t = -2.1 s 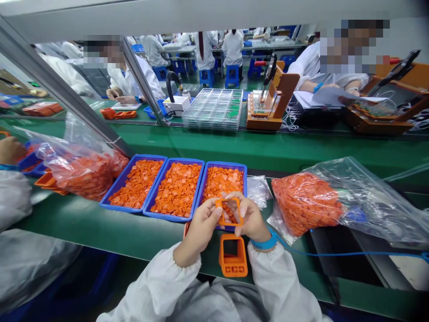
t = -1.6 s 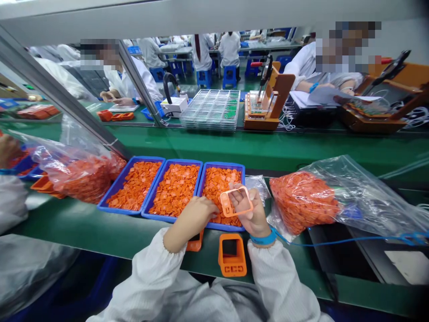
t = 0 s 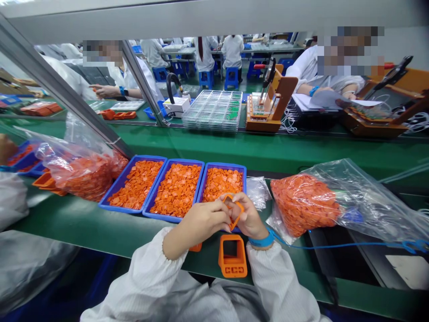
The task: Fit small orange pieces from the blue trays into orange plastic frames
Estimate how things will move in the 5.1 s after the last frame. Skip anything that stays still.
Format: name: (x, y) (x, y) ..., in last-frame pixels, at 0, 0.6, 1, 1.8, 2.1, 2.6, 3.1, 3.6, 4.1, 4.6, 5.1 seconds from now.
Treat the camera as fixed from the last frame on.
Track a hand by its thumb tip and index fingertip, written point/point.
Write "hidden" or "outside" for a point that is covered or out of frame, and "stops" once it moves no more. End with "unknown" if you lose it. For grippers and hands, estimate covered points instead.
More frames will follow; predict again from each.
orange plastic frame: (231, 211) (230, 216) (213, 211) (193, 237) stops
orange plastic frame: (233, 256) (233, 256) (233, 256) (233, 256) (233, 256) (233, 256) (231, 214) (231, 210) stops
left hand: (231, 226)/(229, 228) (229, 223)/(225, 227) (215, 229)/(219, 221) (194, 249)/(198, 245) (205, 264)/(203, 276) (237, 284)/(228, 281) (226, 226)/(230, 228) (130, 186)/(132, 185) unknown
right hand: (242, 217)/(233, 202) (237, 221)/(226, 208) (247, 201)/(228, 192) (235, 196)/(233, 201) (235, 196)/(233, 199) (235, 196)/(233, 199) (247, 200)/(223, 198) (249, 194)/(226, 193) (247, 197)/(226, 194) (244, 200)/(225, 195) (243, 201)/(225, 195)

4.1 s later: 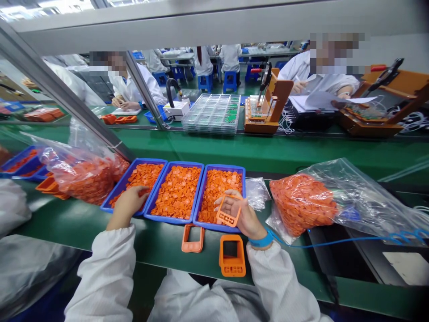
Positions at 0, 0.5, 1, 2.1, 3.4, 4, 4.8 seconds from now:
right hand: (245, 198)/(226, 195) (243, 200)/(224, 196) (242, 201)/(224, 196) (229, 240)/(226, 202) (228, 225)/(227, 193) stops

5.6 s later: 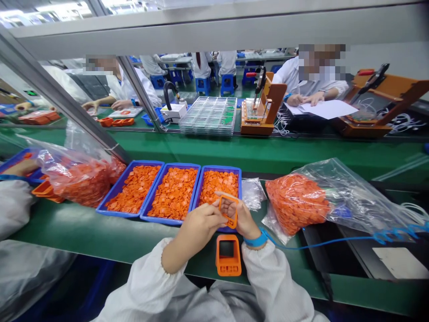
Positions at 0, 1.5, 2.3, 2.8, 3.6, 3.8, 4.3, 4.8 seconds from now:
orange plastic frame: (228, 211) (239, 198) (230, 204) (228, 207) (226, 207) (225, 210) (226, 209) (184, 246)
left hand: (225, 220)/(227, 224) (216, 212)/(218, 209) (222, 212)/(220, 217) (232, 216)/(229, 220) (229, 219)/(230, 218) (228, 221)/(226, 224) (229, 222)/(229, 215) (183, 263)/(189, 259)
right hand: (240, 202)/(216, 194) (252, 190)/(240, 184) (243, 192)/(227, 189) (240, 194)/(223, 190) (235, 196)/(224, 190) (232, 200)/(221, 192) (236, 195)/(222, 193) (227, 198)/(223, 197)

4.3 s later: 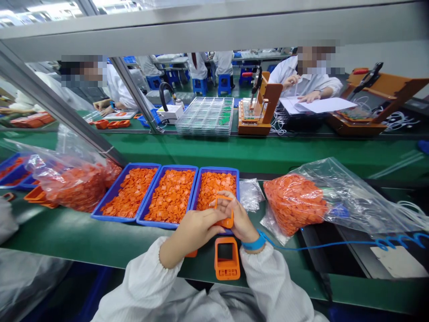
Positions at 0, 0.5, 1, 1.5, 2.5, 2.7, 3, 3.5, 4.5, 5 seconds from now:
orange plastic frame: (224, 212) (182, 251) (188, 244) stops
orange plastic frame: (227, 259) (227, 259) (227, 259) (227, 259) (224, 215) (225, 215) (224, 213) (224, 212) (220, 214) (222, 211)
left hand: (227, 225)/(227, 217) (181, 268)/(187, 263) (204, 270)/(204, 261) (226, 283)/(225, 277) (141, 197)/(141, 198) (137, 194)/(138, 195) (179, 206)/(178, 206) (207, 212)/(209, 214) (211, 210)/(209, 219) (182, 199)/(185, 196)
right hand: (233, 197)/(219, 195) (224, 200)/(221, 199) (225, 199)/(222, 199) (225, 199)/(223, 198) (224, 203)/(219, 200) (225, 204)/(220, 199) (221, 210)/(220, 198) (216, 216)/(222, 199) (210, 224)/(219, 210) (212, 217)/(220, 202)

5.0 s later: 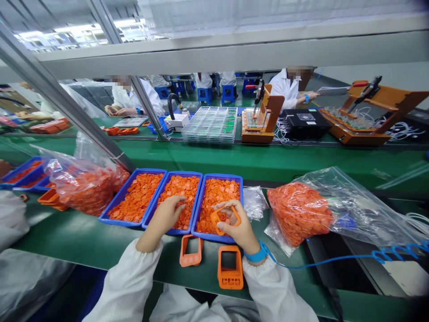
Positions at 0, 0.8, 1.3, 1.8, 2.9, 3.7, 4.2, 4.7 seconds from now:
orange plastic frame: (226, 219) (228, 218) (228, 221) (233, 213) (275, 231) (306, 279) outside (190, 237)
small orange plastic piece: hidden (195, 203) (210, 222) (205, 287) hidden hidden hidden hidden
left hand: (186, 205)/(189, 202) (196, 208)/(197, 203) (213, 226)/(213, 221) (209, 215)/(205, 217) unknown
right hand: (216, 224)/(224, 209) (221, 223)/(229, 207) (226, 226)/(228, 207) (227, 213)/(235, 202) (284, 228)/(281, 216) (328, 289)/(295, 255) outside/(262, 284) (266, 263)/(244, 233)

